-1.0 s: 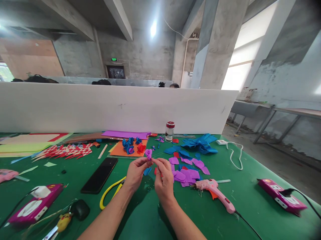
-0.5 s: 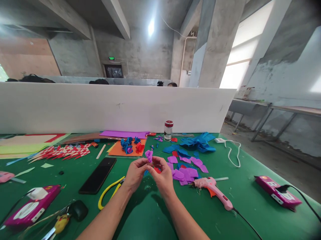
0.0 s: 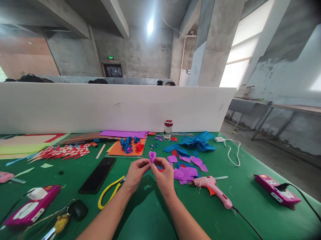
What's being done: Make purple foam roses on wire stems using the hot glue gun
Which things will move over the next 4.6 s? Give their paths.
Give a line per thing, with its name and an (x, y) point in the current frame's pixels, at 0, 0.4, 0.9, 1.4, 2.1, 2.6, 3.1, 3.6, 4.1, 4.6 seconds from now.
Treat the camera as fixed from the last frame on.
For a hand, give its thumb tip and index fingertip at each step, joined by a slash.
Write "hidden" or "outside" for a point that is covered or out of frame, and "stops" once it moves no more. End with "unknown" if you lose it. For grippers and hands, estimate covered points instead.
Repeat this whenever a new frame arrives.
left hand: (153, 165)/(154, 162) (153, 165)/(153, 164) (151, 164)/(151, 163) (153, 164)/(151, 162) (155, 166)/(156, 167) (156, 168)/(157, 169) (156, 168)/(156, 169) (144, 159)/(145, 157) (146, 163)/(149, 160) (146, 165)/(152, 162)
right hand: (152, 162)/(152, 161) (151, 163)/(152, 162) (156, 160)/(154, 161) (150, 164)/(151, 160) (153, 163)/(151, 161) (153, 163)/(153, 167) (152, 165)/(151, 168) (156, 162)/(154, 161) (151, 166)/(151, 168) (151, 165)/(151, 167)

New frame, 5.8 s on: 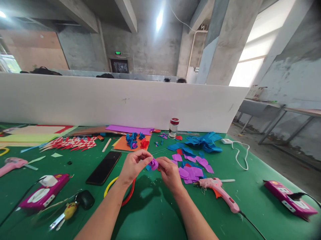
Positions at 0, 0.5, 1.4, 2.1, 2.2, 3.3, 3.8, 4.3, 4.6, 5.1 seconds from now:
left hand: (153, 158)/(152, 159) (152, 157)/(151, 162) (150, 163)/(151, 163) (150, 161)/(150, 163) (150, 160)/(149, 163) (149, 157)/(150, 157) (148, 164)/(151, 162) stops

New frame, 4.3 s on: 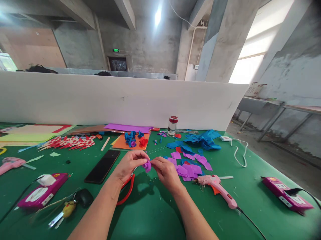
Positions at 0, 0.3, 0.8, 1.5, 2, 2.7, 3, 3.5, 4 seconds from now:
purple foam rose: (147, 165) (147, 165) (147, 166) (147, 166) (147, 166) (148, 163) (152, 160) (152, 160) (152, 162)
left hand: (149, 161)/(149, 161) (148, 161)/(150, 160) (148, 161)/(149, 161) (149, 160)/(148, 162) (150, 159)/(148, 163) (148, 153)/(147, 161) (146, 153)/(145, 160) (148, 157)/(149, 160) (147, 155)/(148, 162)

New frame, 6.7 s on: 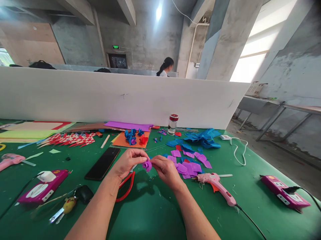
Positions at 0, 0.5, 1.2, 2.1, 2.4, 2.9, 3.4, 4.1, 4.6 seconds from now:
purple foam rose: (147, 165) (147, 166) (146, 164) (154, 150) (154, 148) (161, 145) stops
red foam rose: (143, 140) (143, 140) (143, 140) (143, 140) (143, 140) (144, 126) (140, 142) (139, 144) (135, 141)
left hand: (147, 160)/(148, 161) (147, 161)/(146, 163) (148, 154)/(145, 158) (136, 135)/(136, 137) (138, 137)/(139, 138) (138, 129)/(139, 130) (139, 145)/(141, 145) (142, 147)/(142, 147) (143, 145)/(142, 147)
right hand: (152, 164)/(146, 164) (152, 164)/(146, 164) (152, 164)/(146, 164) (157, 154)/(152, 153) (159, 153)/(153, 151) (163, 149)/(158, 150) (163, 151)/(159, 151) (163, 152)/(159, 153) (162, 153)/(158, 155)

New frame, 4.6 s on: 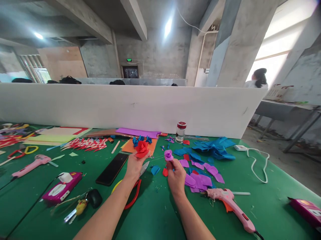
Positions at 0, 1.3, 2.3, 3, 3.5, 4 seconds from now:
purple foam rose: (169, 155) (166, 156) (166, 156) (164, 158) (163, 159) (160, 159)
left hand: (151, 152)/(150, 154) (143, 145)/(145, 148) (157, 161)/(161, 159) (159, 164)/(163, 161) (159, 165)/(164, 163) (159, 165)/(164, 164)

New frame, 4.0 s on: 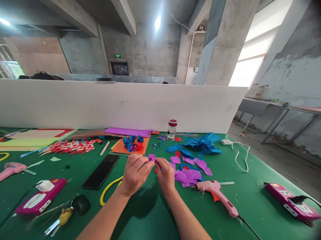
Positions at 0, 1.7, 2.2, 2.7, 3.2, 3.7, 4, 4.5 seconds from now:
purple foam rose: (151, 159) hidden (154, 154) (154, 153) (157, 154) (155, 155) (153, 162) (155, 161)
left hand: (150, 165)/(155, 163) (145, 157)/(145, 160) (154, 164)/(154, 165) (152, 160)/(151, 161) (153, 162)/(153, 163) (151, 161)/(151, 161) (151, 162)/(152, 161) (155, 164)/(155, 163)

